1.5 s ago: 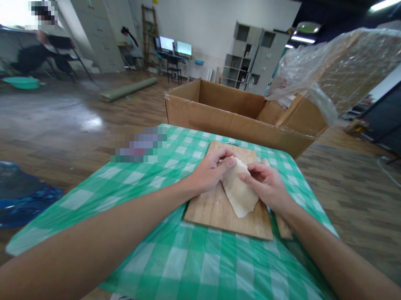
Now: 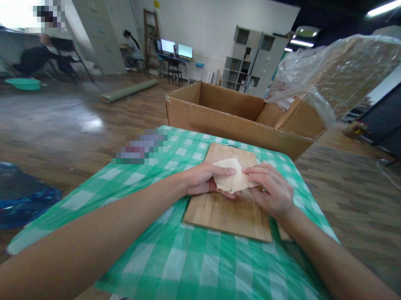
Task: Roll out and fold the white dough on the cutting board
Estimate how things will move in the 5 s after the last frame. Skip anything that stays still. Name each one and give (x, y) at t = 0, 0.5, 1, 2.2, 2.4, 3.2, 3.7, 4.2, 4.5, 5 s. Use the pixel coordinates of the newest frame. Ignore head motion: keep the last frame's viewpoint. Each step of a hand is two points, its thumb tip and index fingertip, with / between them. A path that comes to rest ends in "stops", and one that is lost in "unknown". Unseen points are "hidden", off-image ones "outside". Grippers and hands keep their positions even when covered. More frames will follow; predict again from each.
white dough sheet: (236, 177) (237, 170) (235, 167) (240, 162) (231, 175) (219, 185) (221, 187) (227, 188) (227, 183) (223, 190)
wooden rolling pin: (283, 232) (283, 232) (283, 232) (283, 232) (283, 232) (283, 232) (283, 232) (283, 232) (283, 232) (266, 161)
left hand: (236, 170)/(245, 172) (229, 190)/(239, 171) (231, 165)/(229, 164) (224, 153)/(227, 152) (211, 158)/(216, 168) (223, 163)/(221, 158) (223, 175)/(223, 160) (240, 218)/(236, 170) (238, 210)/(226, 168) (225, 162)/(224, 152)
right hand: (250, 182)/(243, 177) (257, 173)/(248, 157) (248, 171)/(251, 153) (257, 161)/(260, 162) (251, 181)/(247, 184) (231, 193)/(226, 186) (228, 190)/(228, 169) (236, 180)/(233, 166) (265, 170)/(276, 176) (260, 165)/(261, 165)

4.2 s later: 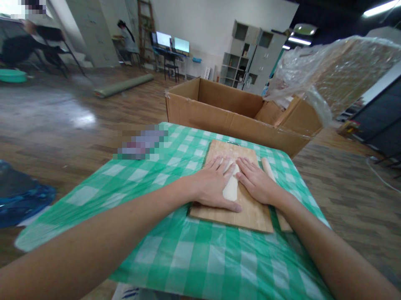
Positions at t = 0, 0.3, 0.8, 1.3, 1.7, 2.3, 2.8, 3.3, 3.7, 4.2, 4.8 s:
wooden rolling pin: (273, 182) (273, 182) (275, 156) (235, 177) (234, 180) (232, 182) (238, 171) (242, 179) (238, 180) (239, 162) (242, 186)
left hand: (243, 211)/(237, 166) (240, 204)/(228, 164) (227, 158)/(225, 149) (224, 157)/(221, 162) (220, 165)/(218, 167) (228, 166)/(221, 169) (232, 160)/(228, 160) (227, 167)/(226, 158) (228, 169)/(228, 157) (228, 149)/(227, 148) (233, 185)/(226, 162)
right hand: (238, 176)/(234, 163) (265, 166)/(275, 172) (261, 161)/(261, 161) (228, 184)/(231, 177) (242, 187)/(246, 183) (241, 189)/(244, 186) (237, 168)/(237, 165) (236, 182)/(241, 171) (237, 184)/(241, 171) (240, 151)/(241, 153) (240, 200)/(242, 175)

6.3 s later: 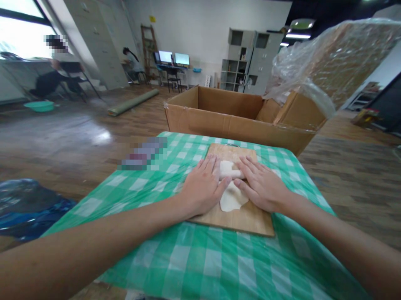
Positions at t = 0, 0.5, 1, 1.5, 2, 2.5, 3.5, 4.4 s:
wooden rolling pin: (231, 173) (226, 160) (226, 166) (226, 176) (226, 159) stops
left hand: (229, 179)/(220, 161) (220, 149)/(220, 144) (222, 159)/(219, 155) (223, 184)/(216, 163) (220, 151)/(219, 148) (220, 153)/(217, 151) (216, 154)/(215, 153) (217, 158)/(212, 147)
right hand: (235, 182)/(236, 162) (227, 152)/(222, 148) (229, 162)/(231, 157) (232, 192)/(232, 167) (225, 152)/(223, 149) (227, 156)/(225, 152) (224, 155)/(220, 152) (223, 159)/(223, 151)

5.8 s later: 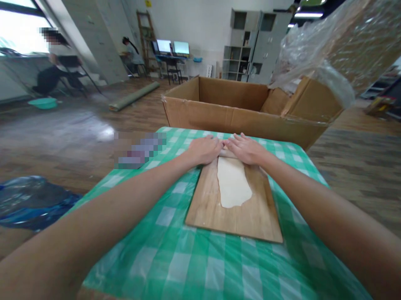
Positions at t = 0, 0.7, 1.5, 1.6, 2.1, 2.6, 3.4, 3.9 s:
wooden rolling pin: (227, 153) (225, 159) (227, 161) (225, 157) (225, 152) (226, 167) (228, 158) (227, 150)
left hand: (222, 144)/(219, 146) (221, 159)/(219, 152) (222, 154)/(213, 145) (221, 149)/(216, 144) (220, 142)/(218, 141) (220, 165)/(216, 159) (222, 148)/(212, 140) (220, 137)/(217, 136)
right hand: (228, 148)/(223, 143) (228, 160)/(229, 153) (226, 157)/(226, 148) (225, 150)/(224, 145) (227, 145)/(226, 141) (226, 169)/(231, 158) (231, 148)/(232, 147) (233, 136)/(231, 134)

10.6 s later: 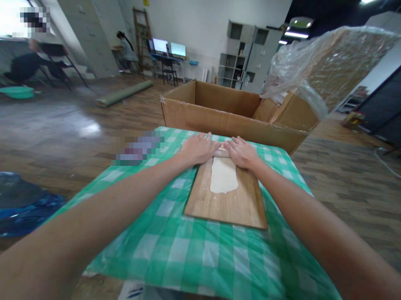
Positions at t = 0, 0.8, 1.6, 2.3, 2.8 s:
wooden rolling pin: (221, 153) (222, 175) (219, 160) (224, 178) (222, 179)
left hand: (220, 146)/(214, 137) (218, 203)/(212, 172) (218, 159)/(211, 151) (217, 211)/(215, 175) (215, 213)/(216, 178)
right hand: (225, 148)/(224, 145) (229, 213)/(232, 176) (222, 160)/(224, 151) (232, 216)/(233, 178) (229, 165)/(222, 160)

